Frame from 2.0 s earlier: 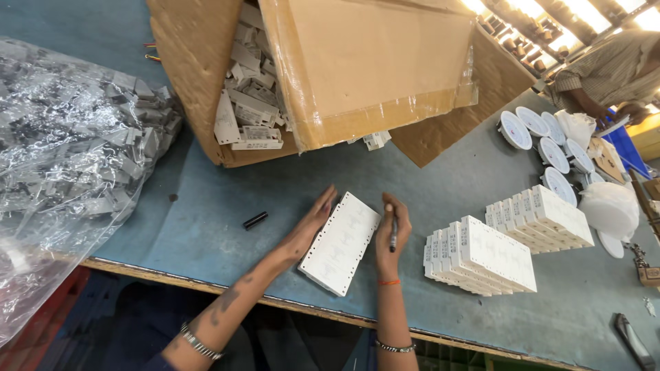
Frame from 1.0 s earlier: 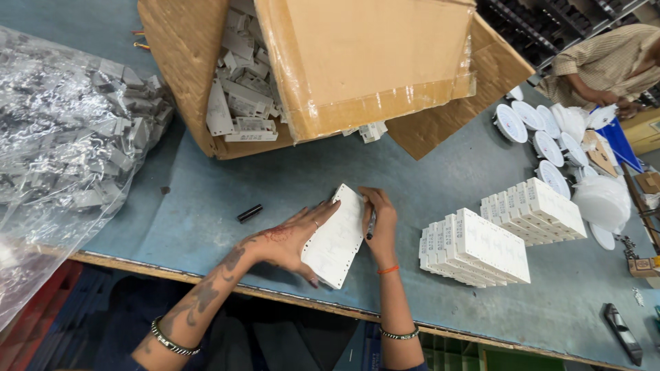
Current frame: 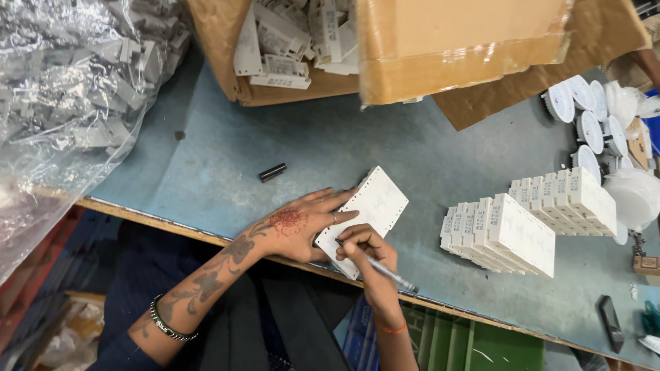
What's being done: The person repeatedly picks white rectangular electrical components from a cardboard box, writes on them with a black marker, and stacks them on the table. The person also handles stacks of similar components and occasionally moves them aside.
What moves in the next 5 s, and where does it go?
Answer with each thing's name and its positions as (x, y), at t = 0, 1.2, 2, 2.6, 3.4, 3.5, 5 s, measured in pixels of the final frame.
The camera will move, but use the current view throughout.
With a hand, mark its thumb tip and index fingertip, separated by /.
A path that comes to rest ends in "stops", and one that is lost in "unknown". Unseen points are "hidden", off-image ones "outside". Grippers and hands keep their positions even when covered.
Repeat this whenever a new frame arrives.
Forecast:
black marker pen: (384, 270) (380, 257) (380, 255) (381, 253) (382, 251) (392, 245) (390, 236)
right hand: (347, 244)/(345, 246) (338, 246)/(344, 246) (340, 242)/(343, 242) (342, 241)/(345, 241) (346, 240)/(347, 241) (355, 234)/(358, 237) (354, 223)/(356, 224)

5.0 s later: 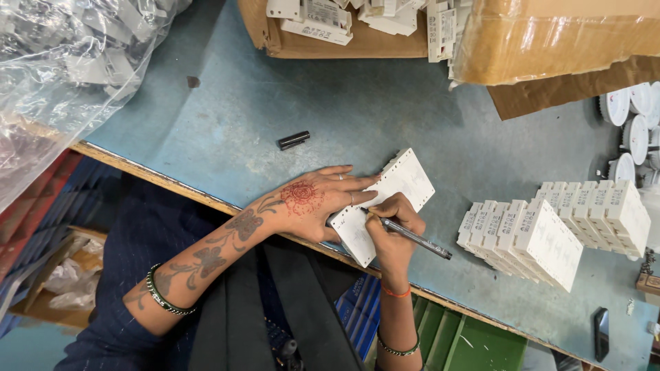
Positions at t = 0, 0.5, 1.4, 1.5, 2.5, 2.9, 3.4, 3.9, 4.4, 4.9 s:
black marker pen: (409, 235) (411, 233) (413, 233) (419, 231) (422, 218) stops
left hand: (342, 243)/(375, 194) (343, 244)/(373, 193) (341, 243)/(374, 190) (338, 243)/(374, 190) (371, 188)/(367, 183) stops
right hand: (372, 214)/(375, 216) (373, 212)/(376, 215) (376, 213)/(379, 216) (383, 213)/(385, 216) (386, 200)/(390, 205) (386, 200)/(389, 204) (387, 198)/(391, 203) stops

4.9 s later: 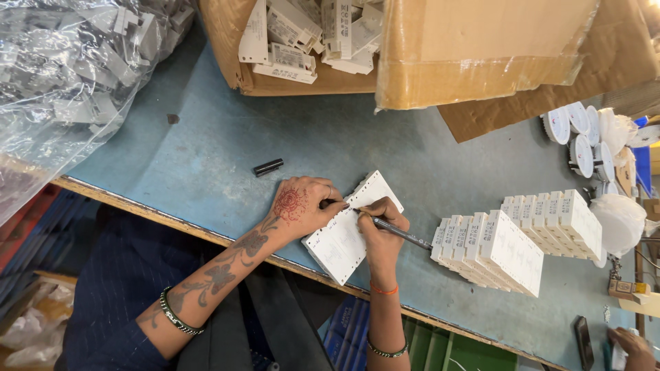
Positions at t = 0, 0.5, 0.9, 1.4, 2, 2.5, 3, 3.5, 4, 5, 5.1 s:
black marker pen: (396, 231) (408, 215) (401, 217) (402, 217) (404, 217) (404, 216) (405, 216) (421, 208) (411, 202) stops
left hand: (343, 206)/(339, 203) (360, 191)/(348, 190) (358, 192)/(348, 191) (358, 192)/(348, 192) (358, 192)/(349, 192) (359, 192)/(349, 192) (358, 192)/(349, 191) (369, 176)/(358, 175) (367, 178)/(359, 179) stops
right hand: (363, 215)/(366, 217) (378, 202)/(377, 204) (369, 203)/(371, 206) (370, 203)/(372, 205) (375, 202)/(375, 204) (374, 202)/(374, 204) (375, 201)/(376, 202) (391, 191)/(392, 192) (382, 190)/(380, 191) stops

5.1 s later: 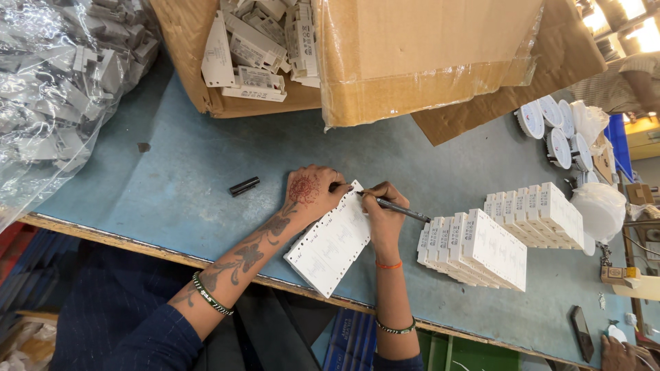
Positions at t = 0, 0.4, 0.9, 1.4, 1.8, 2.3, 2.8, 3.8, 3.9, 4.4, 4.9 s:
black marker pen: (396, 207) (396, 207) (397, 206) (404, 208) (404, 219) (382, 232) (488, 260) (527, 279) (535, 289) (477, 305) (471, 294)
flat row of white rectangular components: (334, 238) (334, 238) (334, 238) (334, 236) (333, 235) (318, 235) (404, 225) (474, 241) stops
left hand: (349, 188)/(341, 190) (349, 187)/(342, 189) (350, 187)/(342, 188) (349, 184)/(344, 182) (289, 280)/(289, 280) (307, 309)/(276, 238) (383, 323)/(360, 215) (464, 271)/(453, 216) (459, 254)/(444, 208) (416, 231)/(393, 218) (441, 243)/(419, 233)
right hand: (369, 196)/(367, 197) (368, 195)/(367, 197) (369, 193)/(367, 194) (377, 194)/(374, 194) (390, 196)/(382, 187) (374, 216)/(369, 207) (483, 233)/(487, 218) (523, 267)/(520, 258) (534, 275)/(529, 265) (466, 283)/(463, 272) (456, 279)/(452, 267)

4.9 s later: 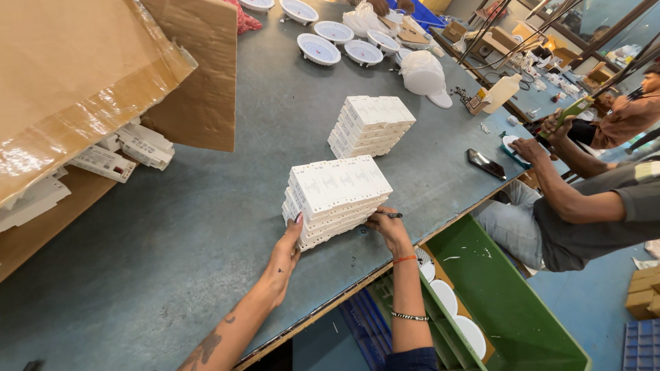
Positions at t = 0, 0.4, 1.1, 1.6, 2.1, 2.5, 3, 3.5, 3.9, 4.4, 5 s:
black marker pen: (390, 214) (376, 200) (357, 172) (376, 189) (373, 192) (372, 192) stops
flat row of white rectangular components: (340, 183) (328, 166) (310, 125) (313, 122) (318, 119) (319, 118) (322, 113) stops
stack of white rectangular components: (335, 203) (325, 184) (310, 143) (312, 140) (316, 138) stops
left hand: (297, 218)/(296, 217) (286, 198)/(286, 198) (282, 154)/(274, 155) (286, 151)/(274, 153) (295, 149)/(279, 157) (295, 147)/(282, 153) (290, 147)/(276, 149) (235, 155)/(237, 149) (319, 121)/(289, 112) (294, 117)/(280, 111) (297, 119)/(284, 119)
right hand: (371, 214)/(362, 207) (359, 200)/(351, 193) (346, 164)/(340, 156) (367, 177)/(360, 170) (364, 180)/(358, 173) (363, 180)/(357, 173) stops

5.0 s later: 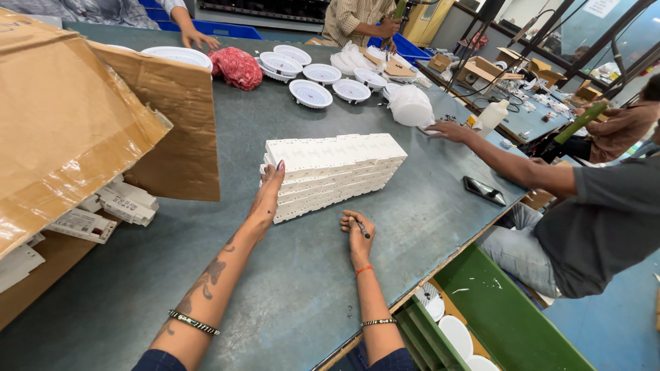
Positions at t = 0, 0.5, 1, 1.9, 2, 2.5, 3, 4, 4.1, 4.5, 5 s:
black marker pen: (362, 228) (363, 227) (362, 226) (363, 226) (363, 226) (363, 227) (362, 225) (333, 242) (310, 254) (297, 261) (301, 255)
right hand: (351, 217)/(345, 210) (352, 217)/(345, 209) (352, 216)/(345, 209) (352, 215)/(345, 209) (352, 215)/(346, 208) (353, 216)/(345, 208) (351, 215)/(344, 208) (318, 223)/(311, 220) (297, 239)/(288, 236) (286, 244)/(274, 242) (287, 242)/(276, 239)

